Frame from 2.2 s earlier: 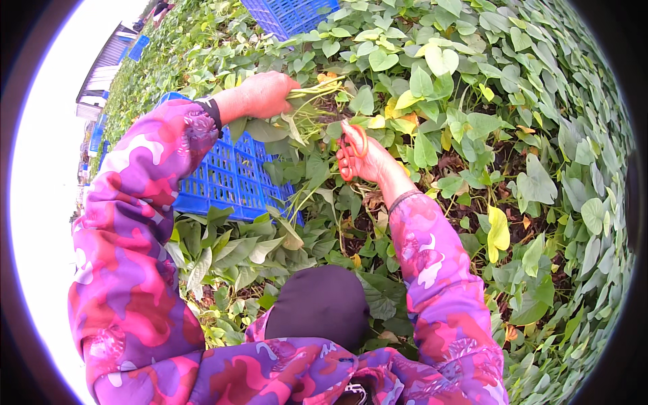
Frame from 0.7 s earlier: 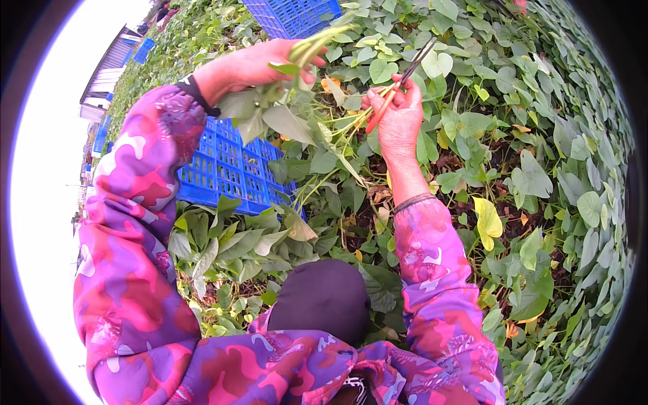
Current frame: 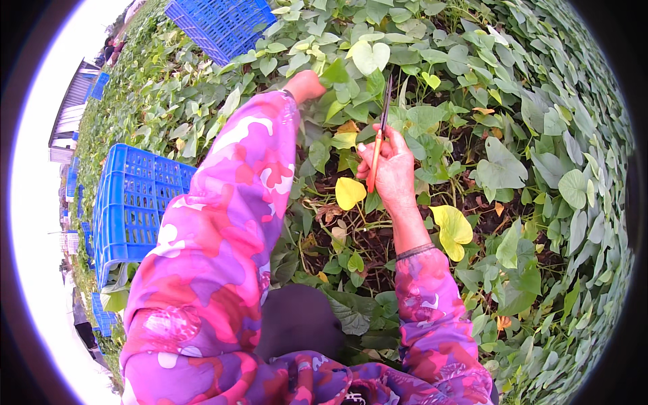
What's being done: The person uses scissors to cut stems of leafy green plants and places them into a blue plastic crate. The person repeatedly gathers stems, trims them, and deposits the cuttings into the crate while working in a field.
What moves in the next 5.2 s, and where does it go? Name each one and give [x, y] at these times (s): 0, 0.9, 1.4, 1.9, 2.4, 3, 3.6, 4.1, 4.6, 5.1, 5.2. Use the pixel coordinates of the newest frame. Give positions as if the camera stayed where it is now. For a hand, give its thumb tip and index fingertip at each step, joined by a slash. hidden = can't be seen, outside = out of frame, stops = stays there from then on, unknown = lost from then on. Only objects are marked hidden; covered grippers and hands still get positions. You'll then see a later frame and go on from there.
orange-handled scissors: [381, 132] [251, 153] [253, 140] [309, 141] [560, 189] [571, 291] [520, 201] [539, 234] [543, 225] [546, 217] [543, 209]
bunch of leafy green stems: [326, 96] [176, 112] [178, 124] [220, 155] [212, 141] [458, 230] [536, 187] [489, 151] [527, 188] [490, 145] [492, 144]
left hand: [322, 91]/[312, 86] [178, 114]/[185, 96] [182, 131]/[192, 114] [210, 156]/[221, 143] [255, 134]/[339, 30] [496, 233]/[493, 224] [550, 196]/[567, 185] [484, 146]/[497, 140] [535, 188]/[558, 169] [501, 151]/[498, 132] [503, 145]/[500, 129]
right hand: [361, 147]/[374, 129] [266, 127]/[232, 145] [265, 121]/[235, 132] [330, 107]/[306, 110] [524, 217]/[536, 160] [562, 288]/[567, 274] [515, 201]/[517, 198] [531, 238]/[536, 232] [512, 194]/[516, 185] [554, 213]/[539, 204] [552, 201]/[534, 197]

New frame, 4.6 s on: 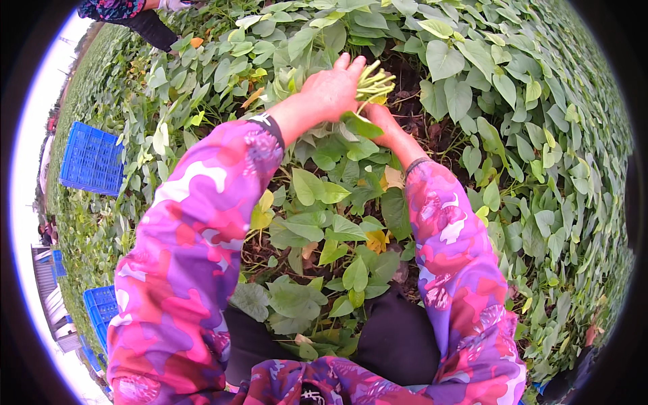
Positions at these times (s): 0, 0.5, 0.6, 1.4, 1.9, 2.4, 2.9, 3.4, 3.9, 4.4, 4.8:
orange-handled scissors: [394, 120] [395, 109] [389, 106] [370, 118] [398, 96] [368, 119] [341, 115] [343, 115] [349, 114] [325, 98] [316, 117]
bunch of leafy green stems: [339, 109] [296, 107] [294, 105] [289, 112] [273, 120] [256, 128] [251, 126] [256, 127] [249, 129] [191, 155] [235, 190]
left hand: [347, 101]/[357, 63] [308, 102]/[296, 91] [304, 97]/[294, 88] [299, 102]/[289, 93] [285, 105]/[272, 94] [264, 126]/[257, 116] [256, 124]/[247, 106] [258, 119]/[251, 105] [247, 122]/[241, 104] [186, 144]/[177, 126] [243, 190]/[233, 166]
right hand: [350, 123]/[352, 111] [398, 99]/[379, 106] [390, 91]/[372, 105] [360, 102]/[357, 119] [392, 86]/[381, 88] [367, 105]/[360, 117] [337, 96]/[332, 120] [328, 104]/[332, 115] [343, 109]/[345, 118] [305, 110]/[314, 89] [293, 130]/[302, 107]

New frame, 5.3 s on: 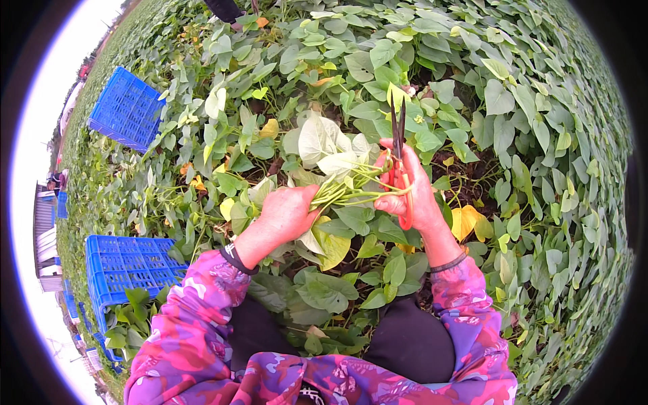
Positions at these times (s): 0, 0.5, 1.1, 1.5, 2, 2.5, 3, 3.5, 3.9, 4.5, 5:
orange-handled scissors: [399, 162] [375, 167] [390, 166] [451, 165] [519, 166] [434, 159] [462, 161] [462, 170] [471, 155] [474, 149] [460, 59]
bunch of leafy green stems: [319, 192] [322, 211] [279, 213] [319, 196] [380, 106] [407, 120] [390, 132] [390, 175] [382, 202] [360, 198] [332, 93]
left hand: [319, 211]/[313, 198] [349, 232]/[346, 169] [284, 208]/[300, 189] [336, 191]/[356, 169] [402, 104]/[418, 90] [426, 114]/[435, 96] [402, 131]/[411, 110] [390, 187]/[407, 170] [353, 218]/[371, 217] [369, 202]/[384, 153] [340, 76]/[347, 56]
right hand: [369, 198]/[384, 145] [344, 196]/[353, 153] [396, 175]/[394, 166] [384, 203]/[386, 189] [509, 158]/[513, 156] [429, 161]/[431, 151] [462, 148]/[443, 159] [462, 157]/[453, 167] [449, 157]/[457, 142] [451, 155]/[460, 139] [448, 56]/[460, 62]

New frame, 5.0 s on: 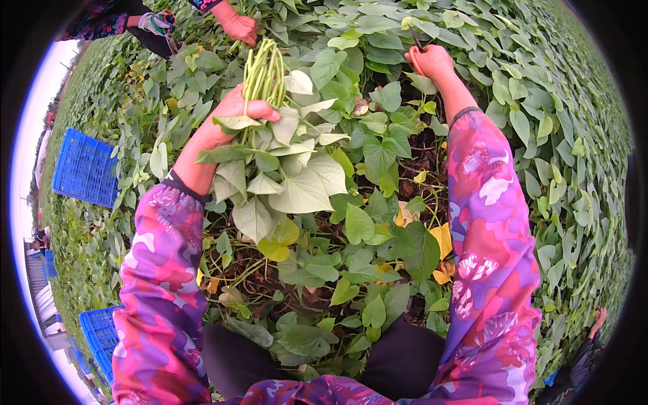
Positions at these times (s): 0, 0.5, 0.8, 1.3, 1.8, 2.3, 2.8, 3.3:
orange-handled scissors: [417, 53] [353, 115] [359, 143] [346, 141] [306, 141] [293, 150] [304, 158] [293, 129]
bunch of leafy green stems: [271, 132] [319, 107] [276, 128] [238, 194] [233, 251] [151, 185] [239, 145] [233, 150]
left hand: [275, 111]/[283, 81] [333, 89]/[334, 71] [279, 110]/[280, 90] [238, 189]/[232, 148] [235, 258]/[235, 213] [156, 177]/[173, 129] [247, 136]/[253, 116] [242, 140]/[251, 121]
right hand: [403, 52]/[418, 56] [349, 112]/[352, 107] [354, 146]/[356, 132] [342, 117]/[328, 143] [302, 139]/[302, 154] [279, 159]/[287, 159] [294, 163]/[300, 166] [279, 126]/[286, 140]

